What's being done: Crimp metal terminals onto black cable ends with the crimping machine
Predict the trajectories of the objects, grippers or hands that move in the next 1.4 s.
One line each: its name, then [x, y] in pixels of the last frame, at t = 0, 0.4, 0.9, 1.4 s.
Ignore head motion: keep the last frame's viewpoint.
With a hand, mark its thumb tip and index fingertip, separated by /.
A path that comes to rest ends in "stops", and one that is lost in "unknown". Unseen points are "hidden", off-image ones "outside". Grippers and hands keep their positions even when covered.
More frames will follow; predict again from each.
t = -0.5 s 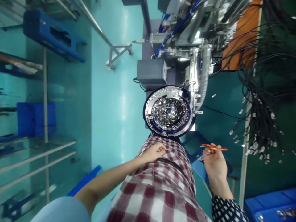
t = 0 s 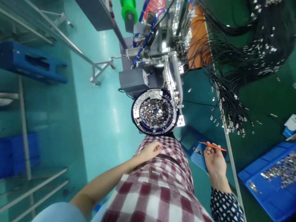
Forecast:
orange-handled scissors: [213, 146] [239, 151] [261, 152] [286, 154]
left hand: [161, 150]/[162, 149] [171, 153]/[172, 152] [178, 154]/[177, 153] [169, 158]/[170, 157]
right hand: [217, 144]/[213, 145] [235, 147]/[235, 146] unknown

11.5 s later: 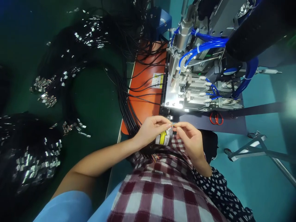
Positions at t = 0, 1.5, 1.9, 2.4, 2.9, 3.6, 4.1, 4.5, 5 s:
left hand: [174, 125]/[173, 126] [173, 127]/[174, 128] [172, 128]/[174, 128] [172, 128]/[174, 128] [171, 129]/[174, 129] stops
right hand: [176, 127]/[174, 127] [179, 133]/[176, 127] [179, 133]/[175, 128] [178, 133]/[176, 129] [179, 130]/[178, 129] [178, 133]/[176, 126] [178, 134]/[176, 127] [177, 133]/[176, 129] [175, 132]/[175, 129]

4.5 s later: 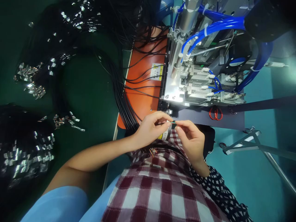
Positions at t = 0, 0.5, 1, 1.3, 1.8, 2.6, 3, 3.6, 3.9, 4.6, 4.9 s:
black cable with stripped end: [173, 122] [172, 124] [172, 125] [172, 125] [172, 124] [170, 122] [170, 121] [171, 121] [169, 112] stops
left hand: [170, 123]/[173, 122] [170, 125]/[173, 126] [171, 125]/[173, 127] [172, 125]/[173, 126] [171, 125]/[172, 126] [171, 122]/[170, 125] [170, 123]/[170, 125] [170, 121]/[172, 122] [165, 113]/[168, 114] [163, 114]/[169, 111] [163, 113]/[169, 111]
right hand: [177, 127]/[176, 123] [174, 127]/[174, 124] [174, 126]/[174, 127] [173, 126]/[174, 126] [174, 125]/[174, 127] [173, 125]/[172, 123] [173, 124]/[172, 124] [173, 120]/[175, 124] [175, 114]/[176, 117] [173, 111]/[174, 114] [173, 111]/[174, 114]

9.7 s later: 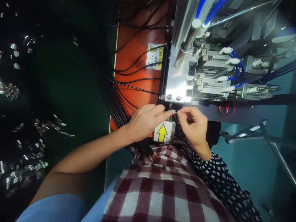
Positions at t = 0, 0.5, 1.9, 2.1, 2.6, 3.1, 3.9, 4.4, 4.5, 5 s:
black cable with stripped end: [173, 112] [173, 112] [178, 130] [181, 131] [171, 127] [172, 132] [173, 128] [175, 128] [174, 128] [171, 129]
left hand: [164, 116]/[171, 111] [164, 117]/[171, 111] [178, 132]/[180, 129] [182, 131]/[182, 133] [175, 129]/[172, 129] [177, 135]/[171, 135] [178, 133]/[174, 133] [180, 135]/[173, 131] [181, 134]/[170, 131] [177, 129]/[170, 129]
right hand: [180, 112]/[179, 114] [179, 111]/[178, 114] [181, 129]/[181, 132] [184, 131]/[183, 134] [170, 131]/[171, 135] [175, 134]/[175, 131] [175, 130]/[175, 130] [174, 127]/[175, 130] [174, 128]/[175, 131] [169, 133]/[170, 137]

